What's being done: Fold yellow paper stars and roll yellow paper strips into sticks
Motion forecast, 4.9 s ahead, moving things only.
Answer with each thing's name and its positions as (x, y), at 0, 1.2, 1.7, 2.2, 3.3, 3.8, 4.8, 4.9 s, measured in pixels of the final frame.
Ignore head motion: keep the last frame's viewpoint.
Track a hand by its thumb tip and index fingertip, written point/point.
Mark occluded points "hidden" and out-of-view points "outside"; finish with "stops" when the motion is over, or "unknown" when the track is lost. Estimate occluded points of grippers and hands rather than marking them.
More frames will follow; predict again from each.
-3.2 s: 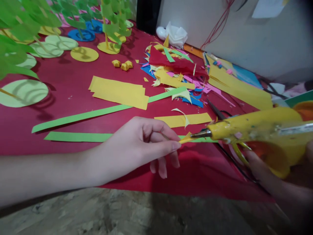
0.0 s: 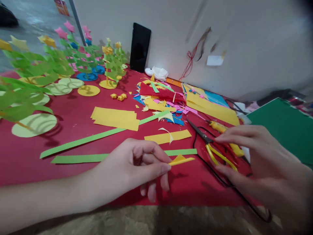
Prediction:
rolled yellow paper stick: (175, 163) (179, 166) (179, 172) (179, 174) (179, 148) (181, 148) (179, 165) (183, 168)
left hand: (175, 164)/(167, 172) (174, 170)/(174, 176) (177, 172)/(179, 181) (177, 174)/(180, 188) (171, 154)/(172, 163) (174, 154)/(184, 157) (169, 157)/(198, 150) (170, 156)/(200, 148)
right hand: (216, 158)/(219, 140) (184, 167)/(185, 163) unknown

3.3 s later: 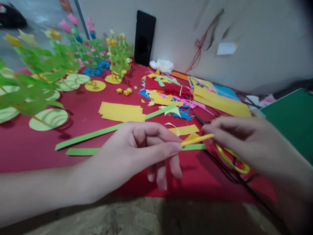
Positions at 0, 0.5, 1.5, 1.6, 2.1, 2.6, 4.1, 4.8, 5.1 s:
rolled yellow paper stick: (188, 142) (193, 140) (190, 158) (196, 161) hidden (196, 177) (190, 178) (187, 180) (188, 176)
left hand: (181, 147)/(183, 157) (186, 147)/(197, 150) (180, 150)/(214, 142) (181, 148)/(217, 139) unknown
right hand: (202, 133)/(205, 143) (190, 149)/(189, 148) (190, 141)/(182, 149) (195, 142)/(186, 150) unknown

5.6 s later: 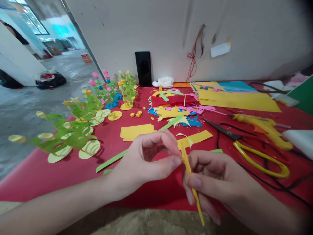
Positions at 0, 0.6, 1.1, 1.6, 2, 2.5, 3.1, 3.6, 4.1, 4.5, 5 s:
rolled yellow paper stick: (192, 183) (194, 186) (195, 187) (196, 184) (195, 184) (193, 181) (192, 180) (193, 164) (203, 150) (214, 140) (208, 152)
left hand: (182, 159)/(179, 157) (183, 157)/(178, 158) (184, 159)/(178, 159) (180, 154)/(183, 155) (181, 156)/(183, 156) (182, 158)/(180, 159) (183, 157)/(177, 159) (177, 151)/(183, 152) (169, 139)/(178, 150) (176, 145)/(180, 147) (176, 143)/(179, 145)
right hand: (181, 178)/(190, 186) (185, 175)/(189, 188) (184, 175)/(191, 188) (185, 172)/(190, 184) (186, 172)/(190, 183) (185, 178)/(189, 183) (182, 179)/(193, 182) (181, 174)/(194, 169) (192, 154)/(203, 157) (208, 146)/(217, 147) (212, 152)/(212, 154)

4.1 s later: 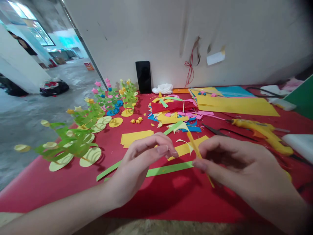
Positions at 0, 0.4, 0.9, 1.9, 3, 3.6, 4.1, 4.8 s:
rolled yellow paper stick: (200, 159) (210, 148) (205, 160) (197, 165) (195, 172) (193, 176) (197, 178) (199, 172)
left hand: (168, 148)/(176, 159) (174, 153)/(178, 155) (174, 151)/(177, 154) (178, 174)/(190, 159) (173, 175)/(191, 170) (182, 175)/(183, 174) (184, 169)/(182, 164) (191, 176)/(194, 168)
right hand: (190, 163)/(201, 165) (205, 154)/(214, 156) (209, 160)/(209, 162) (212, 166)/(200, 165) (225, 178)/(206, 185) (214, 174)/(209, 184) (239, 186)/(210, 185) (226, 177)/(205, 177)

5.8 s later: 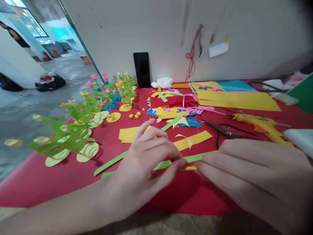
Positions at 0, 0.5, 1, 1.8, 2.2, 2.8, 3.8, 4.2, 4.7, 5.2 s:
rolled yellow paper stick: (192, 168) (193, 168) (191, 172) (196, 168) (195, 172) (195, 169) (207, 170) (203, 169) (202, 167) (199, 162)
left hand: (178, 159)/(181, 166) (177, 157)/(186, 168) (179, 163)/(183, 170) (185, 169)/(191, 177) (189, 169)/(189, 187) (187, 170)/(193, 186) (172, 146)/(177, 150) (173, 144)/(170, 142) (172, 141)/(167, 144) (168, 135)/(165, 141)
right hand: (229, 181)/(210, 188) (224, 170)/(211, 181) (223, 181)/(208, 188) (232, 181)/(222, 192) (219, 167)/(224, 196) (221, 173)/(215, 185) (207, 172)/(207, 174) (204, 173)/(205, 175) (205, 170)/(204, 170) (202, 166)/(200, 165)

